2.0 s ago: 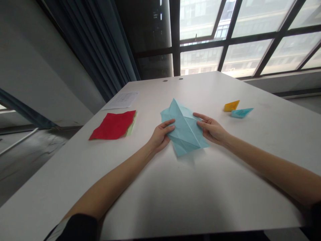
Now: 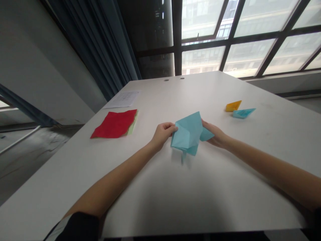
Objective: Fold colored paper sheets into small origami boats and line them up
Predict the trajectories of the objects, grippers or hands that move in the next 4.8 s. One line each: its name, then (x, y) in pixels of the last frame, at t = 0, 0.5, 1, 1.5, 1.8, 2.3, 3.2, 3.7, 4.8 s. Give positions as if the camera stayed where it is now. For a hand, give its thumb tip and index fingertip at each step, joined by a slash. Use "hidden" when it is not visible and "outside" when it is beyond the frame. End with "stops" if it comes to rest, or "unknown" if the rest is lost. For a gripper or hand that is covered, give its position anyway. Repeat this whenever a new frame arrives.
light blue origami paper: (190, 133) (181, 132) (178, 138) (177, 133) (178, 131) (180, 131) (184, 133) (184, 135) (186, 132)
left hand: (178, 129)/(177, 130) (172, 129)/(169, 130) (174, 129)/(171, 128) (175, 124)/(171, 125) (174, 122)/(168, 122) (173, 125)/(170, 121) (184, 141)/(182, 142) (188, 145)/(185, 130) (179, 136)/(176, 128)
right hand: (198, 122)/(191, 130) (195, 129)/(190, 129) (189, 140)/(188, 139) (190, 136)/(189, 137) (190, 133)/(188, 135) (191, 129)/(192, 130) (192, 137)/(189, 137) (190, 138)/(187, 136) (196, 132)/(193, 126)

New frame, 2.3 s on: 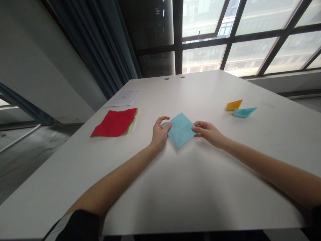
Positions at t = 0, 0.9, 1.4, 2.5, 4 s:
light blue origami paper: (181, 130) (184, 133) (184, 134) (187, 131) (187, 132)
left hand: (173, 124)/(170, 120) (184, 140)/(182, 141) (188, 144)/(185, 129) (179, 135)/(176, 127) (179, 138)/(182, 137)
right hand: (192, 128)/(193, 129) (192, 136)/(189, 136) (190, 137)/(187, 136) (196, 132)/(193, 125) (198, 134)/(191, 134)

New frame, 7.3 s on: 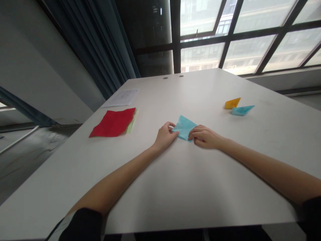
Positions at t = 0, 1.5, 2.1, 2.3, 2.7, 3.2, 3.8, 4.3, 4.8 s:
left hand: (178, 132)/(175, 128) (175, 130)/(178, 127) (175, 131)/(175, 130) (175, 131)/(174, 127) (175, 132)/(174, 125) (174, 132)/(175, 126) (176, 136)/(181, 135) (178, 134)/(175, 135) (176, 132)/(174, 129)
right hand: (196, 140)/(189, 142) (191, 137)/(186, 137) (193, 130)/(193, 121) (193, 131)/(192, 123) (194, 130)/(193, 125) (197, 129)/(191, 130) (197, 132)/(188, 132) (189, 137)/(186, 133) (189, 137)/(188, 133)

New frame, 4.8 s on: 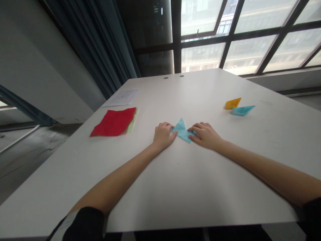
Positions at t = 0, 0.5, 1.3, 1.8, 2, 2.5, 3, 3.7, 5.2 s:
left hand: (177, 131)/(175, 129) (174, 134)/(178, 132) (178, 137)/(183, 137) (177, 132)/(180, 131) (179, 132)/(178, 132) (184, 131)/(180, 129) (187, 128)/(182, 130) (185, 131)/(180, 124) (177, 130)/(186, 125)
right hand: (189, 137)/(189, 132) (190, 137)/(188, 132) (194, 138)/(187, 141) (195, 141)/(188, 144) (193, 142)/(187, 142) (190, 133)/(184, 128) (188, 131)/(185, 128) (186, 135)/(184, 131) (193, 129)/(187, 125)

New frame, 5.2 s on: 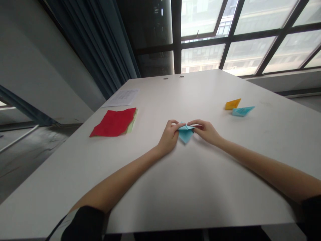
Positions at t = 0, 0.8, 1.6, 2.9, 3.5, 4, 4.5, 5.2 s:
left hand: (177, 131)/(186, 125) (184, 138)/(185, 136) (187, 143)/(184, 128) (184, 138)/(183, 135) (183, 137)/(184, 136) (179, 134)/(183, 132) (179, 135)/(185, 134) (181, 139)/(185, 138)
right hand: (193, 129)/(188, 126) (191, 135)/(185, 134) (189, 142)/(185, 134) (194, 134)/(189, 133) (193, 134)/(190, 134) (193, 131)/(190, 129) (193, 132)/(188, 133) (192, 132)/(190, 133)

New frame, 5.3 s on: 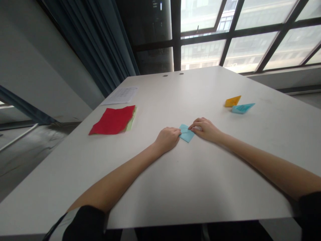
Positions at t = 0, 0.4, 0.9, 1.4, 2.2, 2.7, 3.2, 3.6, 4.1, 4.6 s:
light blue origami paper: (187, 133) (187, 133) (187, 133) (185, 127) (184, 131) (184, 135) stops
left hand: (178, 136)/(181, 135) (175, 136)/(178, 134) (176, 135)/(182, 131) (178, 127)/(178, 127) (177, 133)/(179, 132) (177, 136)/(181, 134) (183, 140)/(183, 135) (184, 140)/(185, 141) (186, 139)/(183, 139) (187, 139)/(178, 137)
right hand: (193, 129)/(189, 129) (195, 129)/(190, 129) (195, 129)/(190, 129) (197, 129)/(190, 126) (191, 131)/(190, 130) (192, 134)/(189, 133) (191, 136)/(188, 135) (189, 136)/(189, 137) (189, 135)/(187, 133) (190, 135)/(194, 133)

